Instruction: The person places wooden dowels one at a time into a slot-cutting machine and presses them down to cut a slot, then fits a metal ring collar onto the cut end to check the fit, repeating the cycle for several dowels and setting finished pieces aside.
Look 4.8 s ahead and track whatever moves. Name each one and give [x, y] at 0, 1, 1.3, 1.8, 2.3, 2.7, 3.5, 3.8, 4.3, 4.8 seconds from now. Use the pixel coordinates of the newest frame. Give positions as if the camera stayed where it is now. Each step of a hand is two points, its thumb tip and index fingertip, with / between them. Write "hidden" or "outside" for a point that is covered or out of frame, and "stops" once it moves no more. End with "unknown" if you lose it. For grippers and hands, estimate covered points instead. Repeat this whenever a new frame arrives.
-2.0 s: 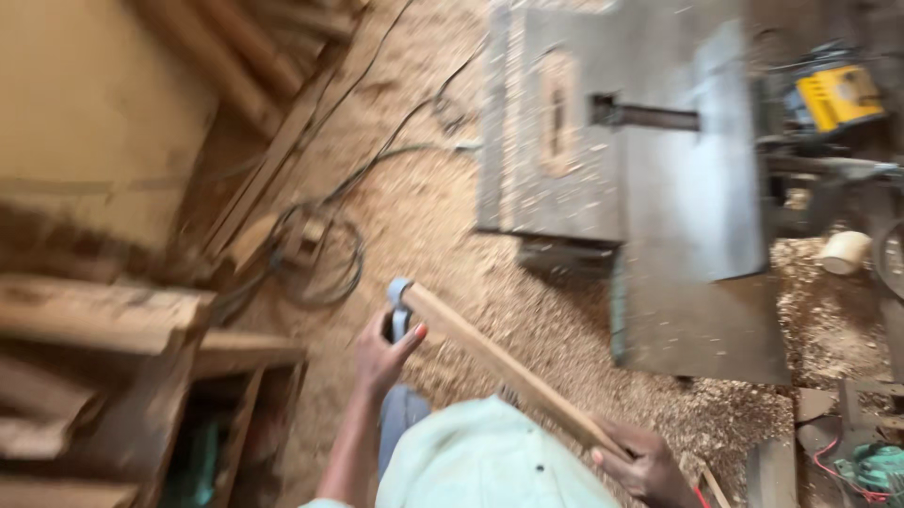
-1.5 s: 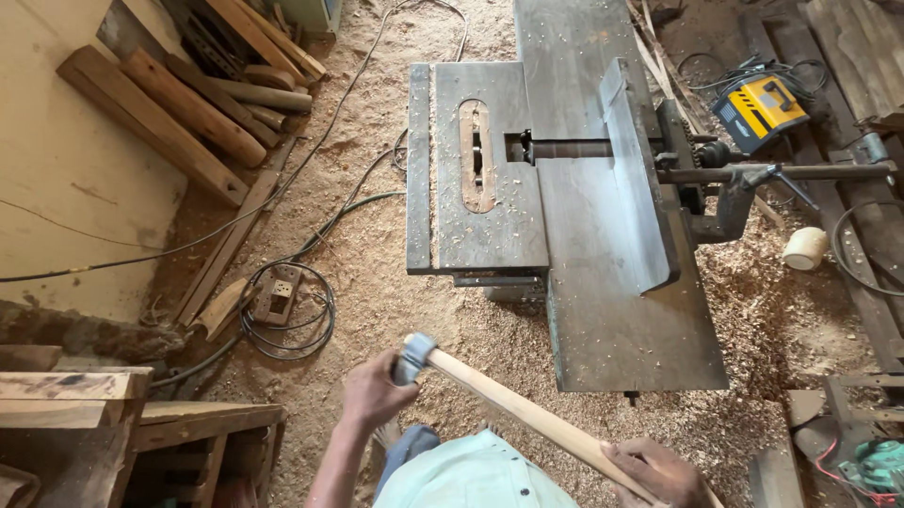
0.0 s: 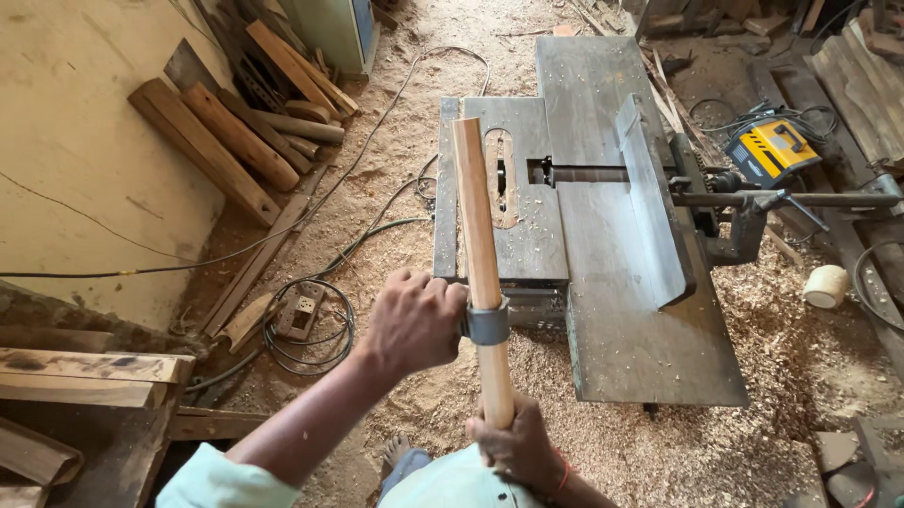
long wooden dowel handle: [483, 275] [490, 281] [477, 288] [472, 308] [434, 339] [406, 372] [420, 363] [409, 335] [427, 317] [396, 282]
grey metal ring collar: [486, 323] [491, 336] [483, 332] [478, 341] [444, 363] [399, 343] [427, 365] [428, 356] [441, 353] [422, 341]
left hand: [446, 305]/[441, 311] [448, 331]/[446, 324] [442, 328]/[431, 346] [440, 333]/[429, 344] [456, 370]/[440, 357] [433, 363]/[421, 361] [445, 387]/[430, 376] [422, 368]/[410, 357] [421, 353]/[416, 344] [386, 349]/[378, 332]
right hand: [467, 423]/[479, 422] [476, 471]/[488, 449] [461, 444]/[476, 433] [462, 456]/[470, 439] [452, 469]/[442, 453] [487, 420]/[440, 375] outside/[442, 382] outside/[439, 382] [442, 464]/[446, 446] [460, 457]/[445, 429]

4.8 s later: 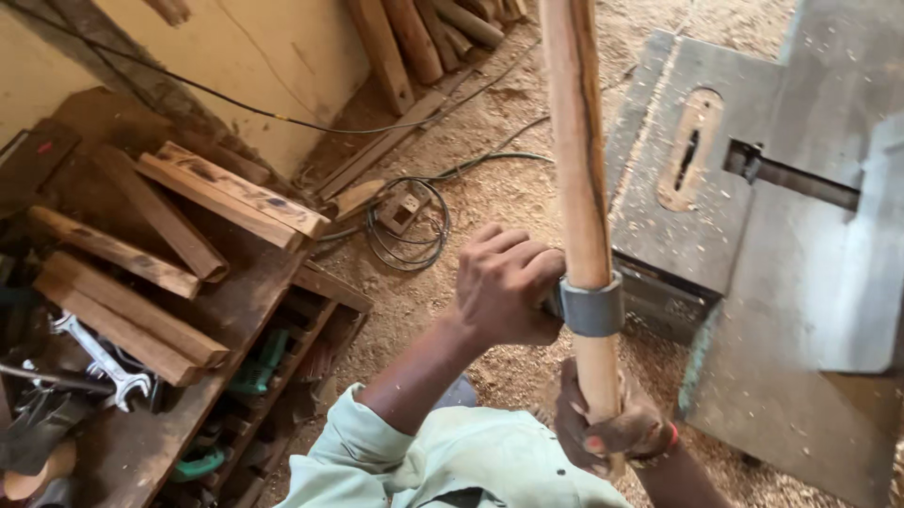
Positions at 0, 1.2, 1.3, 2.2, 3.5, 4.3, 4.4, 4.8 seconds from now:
long wooden dowel handle: [586, 233] [416, 190] [413, 193] [574, 334] [865, 491] [783, 267] [788, 244] [780, 228]
grey metal ring collar: [589, 305] [422, 224] [391, 197] [245, 268] hidden hidden hidden hidden
left hand: [544, 295]/[546, 276] [402, 222]/[391, 206] [381, 198]/[369, 191] [264, 274]/[233, 284] [487, 389]/[464, 396] [493, 407]/[472, 421] [498, 390]/[477, 403] [716, 294]/[699, 298]
right hand: [595, 437]/[582, 401] [497, 325]/[467, 332] [461, 346]/[461, 325] [588, 369]/[604, 349] outside [778, 310]/[761, 317] [800, 298]/[771, 296] [753, 317]/[772, 304]

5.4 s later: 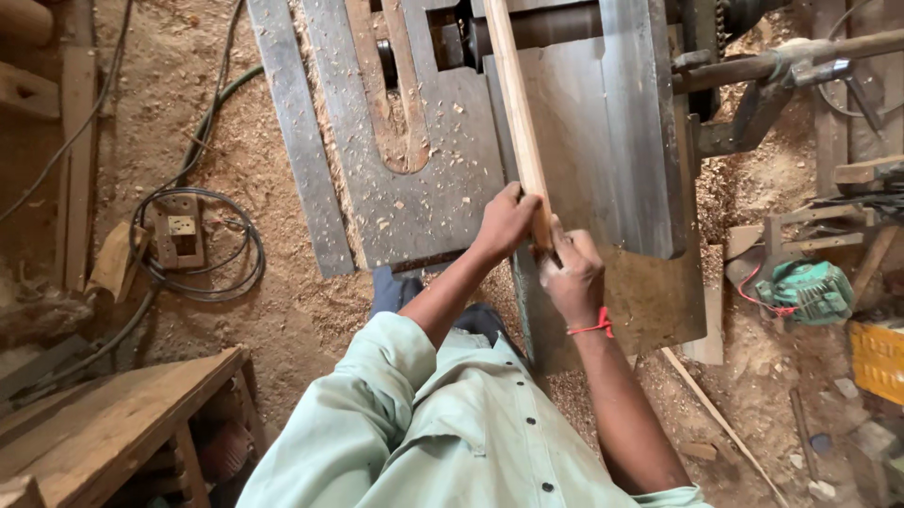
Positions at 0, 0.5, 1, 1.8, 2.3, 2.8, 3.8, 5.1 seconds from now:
long wooden dowel handle: [517, 106] [514, 64] [517, 52] [515, 96] [521, 17] [513, 91] [516, 101] [515, 9]
left hand: [539, 189]/[529, 199] [517, 211]/[501, 220] [554, 154]/[527, 165] [533, 222]/[519, 230] [524, 154]/[509, 176] [549, 200]/[528, 220] [548, 200]/[528, 220] [508, 174]/[487, 208]
right hand: [538, 250]/[551, 215] [529, 211]/[536, 193] [539, 203]/[551, 173] [534, 246]/[541, 229] [537, 151]/[554, 122] [539, 239]/[547, 226] [543, 244]/[553, 232] [526, 119]/[532, 122]

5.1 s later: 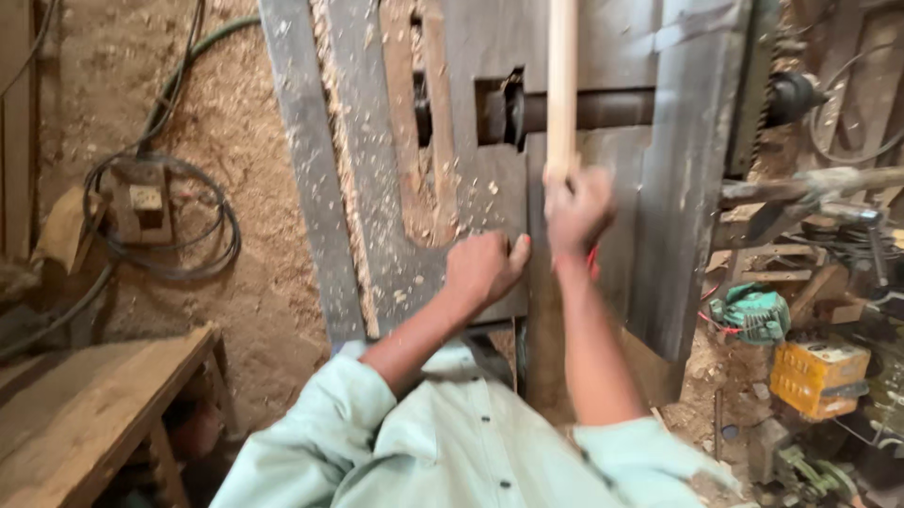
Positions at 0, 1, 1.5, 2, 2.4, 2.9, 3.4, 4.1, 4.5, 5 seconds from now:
long wooden dowel handle: [562, 63] [555, 78] [545, 155] [553, 71] [554, 149] [558, 98] [556, 148] [562, 64] [554, 152] [556, 92]
left hand: [528, 241]/[500, 265] [523, 246]/[502, 260] [566, 269]/[546, 272] [514, 245]/[490, 264] [575, 271]/[546, 277] [527, 247]/[503, 265] [574, 253]/[544, 269] [521, 236]/[496, 260] [576, 266]/[543, 274] [514, 248]/[495, 262]
right hand: [552, 181]/[558, 186] [542, 192]/[558, 202] [550, 312]/[562, 303] [533, 178]/[551, 183] [550, 295]/[562, 297] [541, 231]/[556, 229] [553, 277]/[571, 275] [546, 166]/[560, 175] [550, 298]/[566, 294] [546, 217]/[558, 220]

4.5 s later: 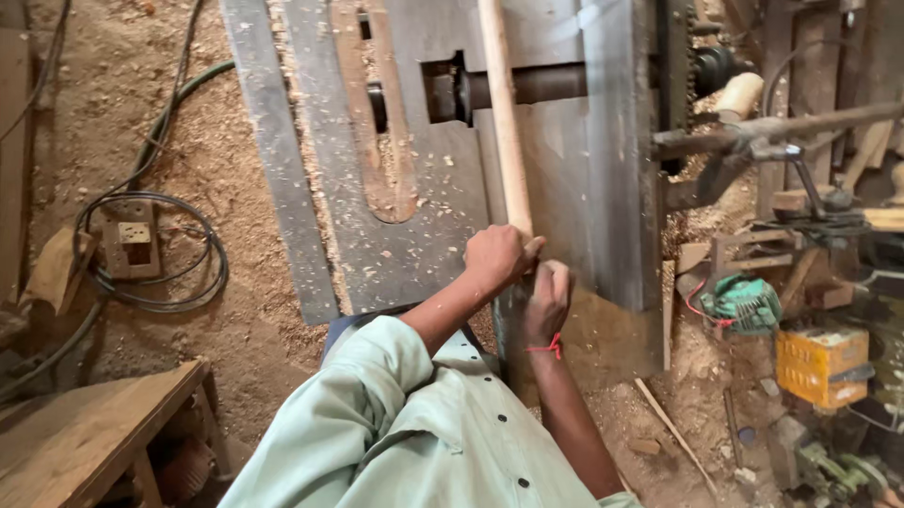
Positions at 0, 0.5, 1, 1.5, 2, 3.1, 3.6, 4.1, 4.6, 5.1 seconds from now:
long wooden dowel handle: [507, 134] [500, 78] [508, 101] [502, 127] [509, 119] [512, 140] [503, 113] [508, 139] [501, 125] [512, 104]
left hand: [541, 239]/[514, 254] [479, 224]/[465, 243] [533, 219]/[501, 236] [522, 240]/[495, 262] [528, 224]/[498, 246] [540, 238]/[511, 251] [512, 227]/[491, 249] [540, 231]/[505, 247] [516, 229]/[492, 252] [534, 216]/[500, 235]
right hand: [521, 272]/[534, 266] [507, 194]/[518, 195] [524, 236]/[543, 216] [517, 259]/[518, 247] [520, 240]/[533, 220] [518, 269]/[528, 250] [512, 240]/[519, 236] [522, 260]/[528, 246] [519, 260]/[519, 254] [520, 238]/[532, 218]

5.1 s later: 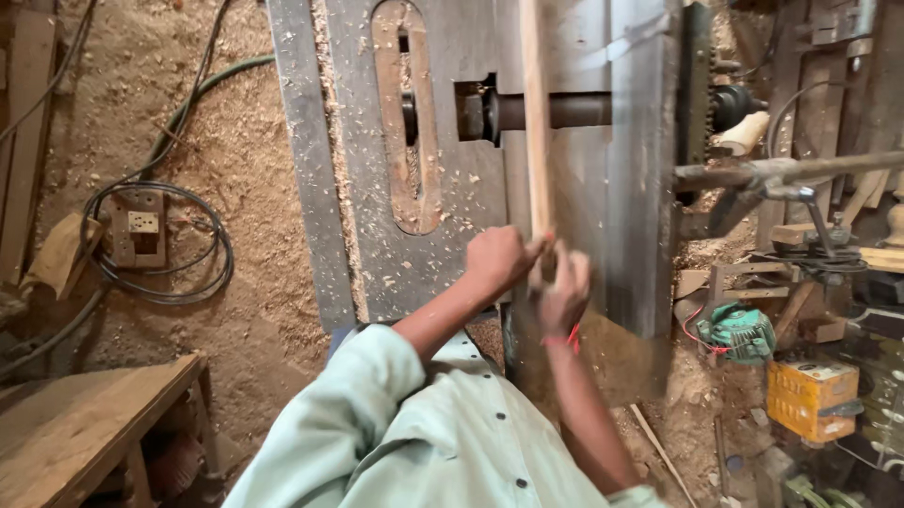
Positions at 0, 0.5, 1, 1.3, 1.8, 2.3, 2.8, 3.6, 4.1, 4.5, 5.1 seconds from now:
long wooden dowel handle: [537, 127] [525, 144] [531, 121] [525, 176] [532, 74] [528, 171] [534, 78] [527, 154] [538, 132] [521, 153] [507, 67]
left hand: [551, 236]/[515, 252] [538, 250]/[511, 268] [538, 228]/[507, 249] [542, 267]/[525, 275] [501, 225]/[480, 252] [549, 268]/[528, 276] [501, 225]/[480, 248] [539, 253]/[511, 271] [544, 232]/[515, 249] [538, 255]/[522, 262] [474, 160]/[488, 203]
right hand: [536, 257]/[549, 238] [530, 285]/[538, 277] [538, 246]/[548, 233] [533, 313]/[542, 302] [523, 158]/[536, 153] [534, 305]/[546, 297] [523, 172]/[537, 174] [530, 277]/[537, 271] [538, 248]/[559, 229] [528, 293]/[541, 279] [493, 205]/[507, 205]

